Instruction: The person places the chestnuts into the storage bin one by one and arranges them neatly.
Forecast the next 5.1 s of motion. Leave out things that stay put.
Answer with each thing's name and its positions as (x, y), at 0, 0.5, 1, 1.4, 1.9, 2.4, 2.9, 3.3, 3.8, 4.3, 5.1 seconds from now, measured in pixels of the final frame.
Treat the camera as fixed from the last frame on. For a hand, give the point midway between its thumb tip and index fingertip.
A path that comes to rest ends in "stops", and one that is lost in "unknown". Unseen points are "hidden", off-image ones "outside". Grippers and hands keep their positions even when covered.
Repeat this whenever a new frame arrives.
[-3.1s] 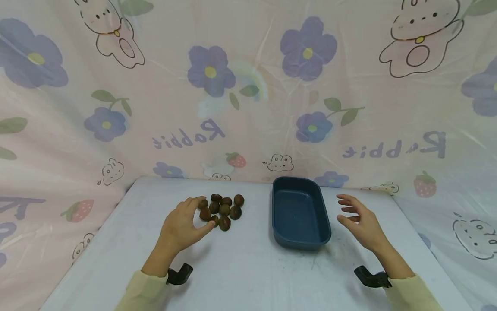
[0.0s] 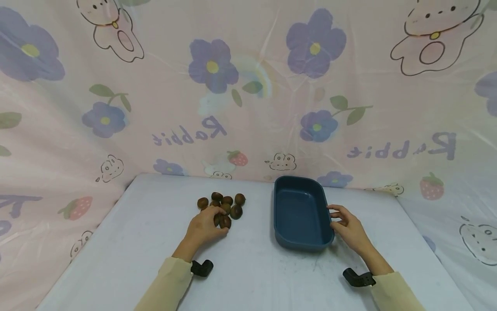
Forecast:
brown chestnut: (225, 222) (226, 222) (231, 223) (236, 222) (244, 221) (253, 219) (268, 216) (278, 214) (284, 214) (287, 217) (290, 220)
left hand: (228, 224) (229, 224) (235, 224) (240, 224) (247, 223) (256, 220) (271, 217) (282, 216) (288, 215) (292, 219) (295, 223)

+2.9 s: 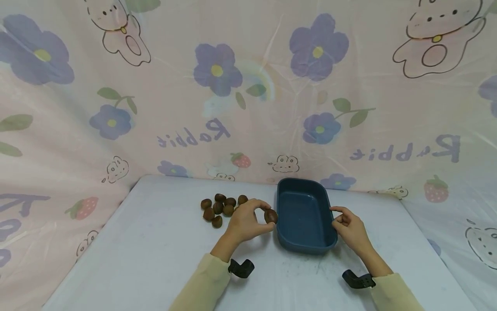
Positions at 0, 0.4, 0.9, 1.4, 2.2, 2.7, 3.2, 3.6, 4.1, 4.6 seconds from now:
brown chestnut: (271, 217) (281, 216) (287, 216) (290, 218) (293, 222) (292, 222) (291, 222) (289, 231) stops
left hand: (274, 218) (284, 217) (291, 216) (295, 221) (298, 225) (298, 225) (297, 225) (296, 227) (298, 223) (291, 216)

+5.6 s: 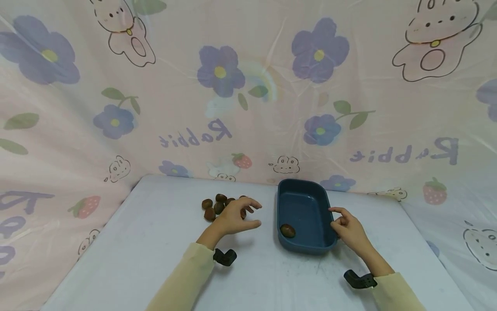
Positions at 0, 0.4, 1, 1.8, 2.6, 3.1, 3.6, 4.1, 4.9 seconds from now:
brown chestnut: (218, 221) (218, 221) (218, 221) (218, 221) (218, 221) (218, 220) (217, 220) (218, 220) (222, 210)
left hand: (263, 217) (259, 219) (247, 221) (231, 221) (222, 222) (221, 224) (222, 224) (223, 225) (232, 214)

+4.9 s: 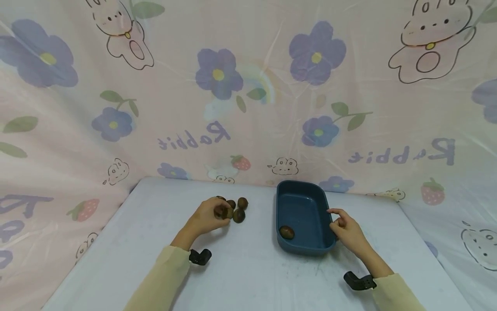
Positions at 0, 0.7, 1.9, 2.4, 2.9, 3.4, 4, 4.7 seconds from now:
brown chestnut: (221, 212) (235, 211) (279, 206) (291, 209) (301, 213) (302, 216) (301, 222) (300, 225)
left hand: (231, 216) (247, 215) (289, 213) (301, 216) (311, 219) (312, 224) (309, 229) (313, 227)

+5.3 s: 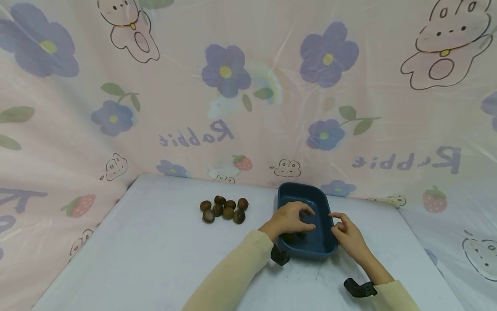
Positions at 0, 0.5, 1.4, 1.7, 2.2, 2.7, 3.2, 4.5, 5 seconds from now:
left hand: (318, 223) (319, 222) (296, 213) (292, 210) (282, 209) (270, 207) (261, 212) (246, 217) (243, 218)

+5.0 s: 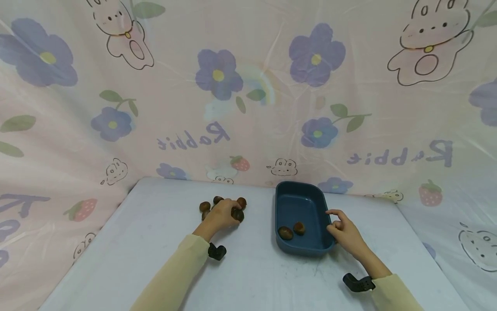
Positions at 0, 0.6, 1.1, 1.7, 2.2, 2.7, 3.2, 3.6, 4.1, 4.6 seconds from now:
dark brown chestnut: (238, 214) (237, 215) (238, 211) (241, 208) (245, 207) (256, 208) (266, 208) (273, 207) (281, 207) (288, 210)
left hand: (242, 217) (241, 219) (243, 215) (246, 211) (251, 210) (261, 210) (271, 209) (279, 208) (288, 209) (294, 214)

